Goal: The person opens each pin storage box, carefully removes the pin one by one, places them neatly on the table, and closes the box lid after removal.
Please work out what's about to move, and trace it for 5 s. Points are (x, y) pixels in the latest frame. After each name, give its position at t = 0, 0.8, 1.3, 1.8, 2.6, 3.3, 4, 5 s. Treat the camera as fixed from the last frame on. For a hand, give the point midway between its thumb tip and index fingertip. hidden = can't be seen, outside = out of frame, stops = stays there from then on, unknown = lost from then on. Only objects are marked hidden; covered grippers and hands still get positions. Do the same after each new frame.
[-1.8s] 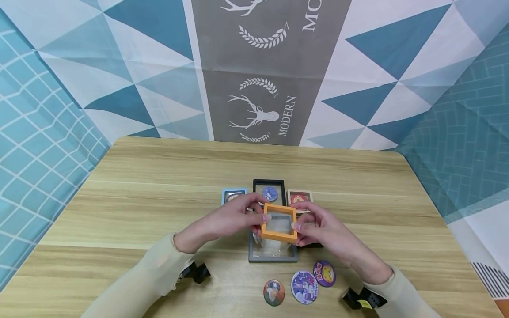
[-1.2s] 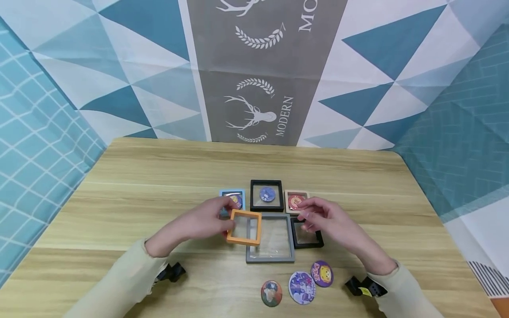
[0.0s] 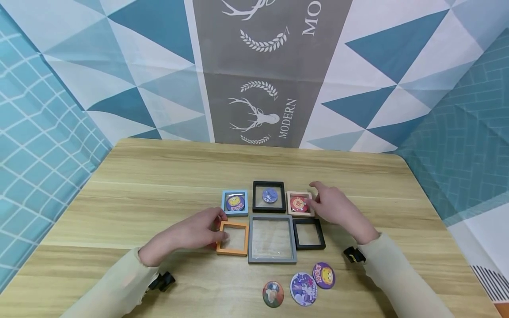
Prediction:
beige pin box: (300, 204) (296, 206) (285, 212) (282, 203) (282, 203) (277, 206) (269, 204) (273, 214)
red round pin: (299, 204) (295, 206) (283, 212) (280, 203) (280, 203) (277, 208) (269, 210) (275, 221)
left hand: (223, 231) (257, 212) (275, 219) (270, 210) (269, 209) (264, 203) (256, 188) (262, 198)
right hand: (305, 194) (300, 199) (288, 203) (281, 199) (282, 200) (279, 203) (276, 205) (276, 218)

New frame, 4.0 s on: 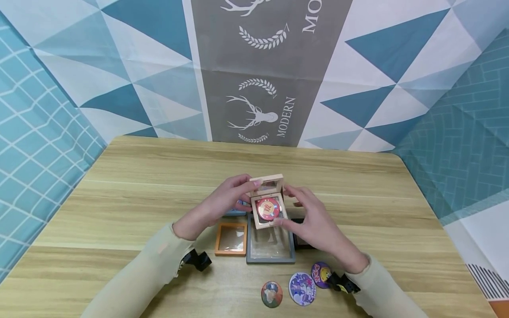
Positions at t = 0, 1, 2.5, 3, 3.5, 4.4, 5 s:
beige pin box: (268, 204) (272, 214) (269, 215) (274, 219) (278, 212) (280, 206) (283, 204)
red round pin: (268, 209) (274, 221) (306, 261) stops
left hand: (255, 188) (261, 198) (258, 200) (263, 209) (264, 220) (267, 200) (265, 199)
right hand: (275, 204) (275, 218) (300, 250) (289, 204) (286, 202) (290, 200) (292, 197)

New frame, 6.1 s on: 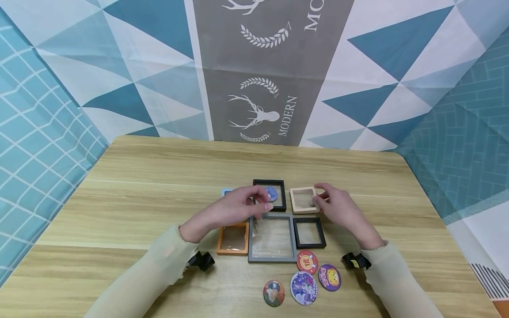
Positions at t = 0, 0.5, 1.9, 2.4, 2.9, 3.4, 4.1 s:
medium black pin box: (270, 195) (269, 198) (274, 191) (283, 198) (286, 196) (281, 200) (276, 202)
small blue round pin: (270, 193) (270, 193) (274, 187) (280, 193) (283, 192) (279, 197) (276, 201)
left hand: (266, 208) (258, 197) (260, 189) (266, 197) (265, 200) (264, 190) (260, 185)
right hand: (311, 192) (310, 196) (300, 188) (289, 193) (288, 193) (283, 199) (280, 206)

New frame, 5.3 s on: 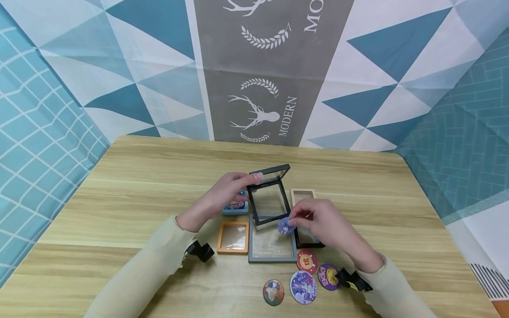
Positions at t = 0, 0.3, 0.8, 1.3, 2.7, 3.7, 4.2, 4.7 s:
medium black pin box: (269, 198) (269, 199) (268, 201) (270, 205) (279, 208) (275, 200) (270, 192) (274, 194)
small blue round pin: (286, 226) (277, 261) (281, 273) stops
left hand: (255, 180) (255, 180) (256, 183) (256, 187) (265, 215) (256, 187) (256, 180) (259, 181)
right hand: (286, 224) (274, 258) (275, 271) (291, 236) (292, 199) (295, 199) (287, 221) (285, 223)

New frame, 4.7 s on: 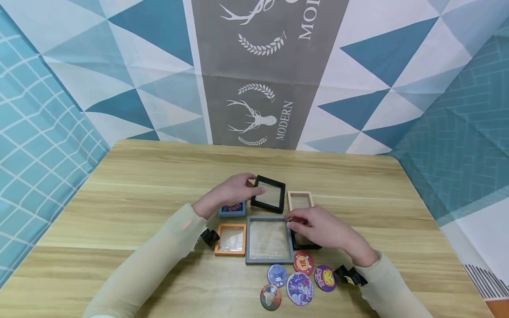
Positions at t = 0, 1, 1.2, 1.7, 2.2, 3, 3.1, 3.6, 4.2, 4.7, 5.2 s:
light blue pin box: (232, 208) (232, 203) (235, 203) (274, 205) (279, 200) (276, 203) (274, 202) (273, 206) (266, 199) (262, 197) (261, 199)
purple pin with yellow character: (232, 207) (232, 204) (235, 202) (274, 204) (278, 200) (275, 202) (274, 204) (276, 211) (281, 208) (256, 271) (252, 278)
left hand: (256, 183) (223, 212) (227, 207) (261, 207) (266, 204) (263, 194) (262, 191) (259, 190) (253, 184) (249, 182) (249, 183)
right hand: (282, 224) (282, 223) (282, 224) (278, 203) (281, 201) (279, 203) (278, 204) (277, 210) (283, 210) (255, 270) (250, 276)

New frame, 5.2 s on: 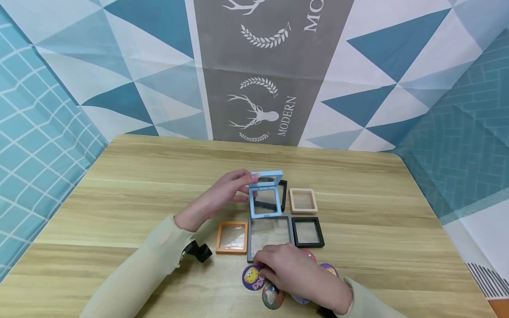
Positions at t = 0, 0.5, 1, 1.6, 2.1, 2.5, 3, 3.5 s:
light blue pin box: (265, 197) (264, 197) (267, 196) (275, 200) (279, 205) (279, 202) (279, 204) (262, 197)
left hand: (252, 181) (251, 181) (254, 184) (263, 201) (267, 204) (264, 194) (263, 198) (248, 192)
right hand: (252, 274) (258, 262) (286, 216) (289, 200) (288, 198) (289, 195) (288, 198) (284, 206)

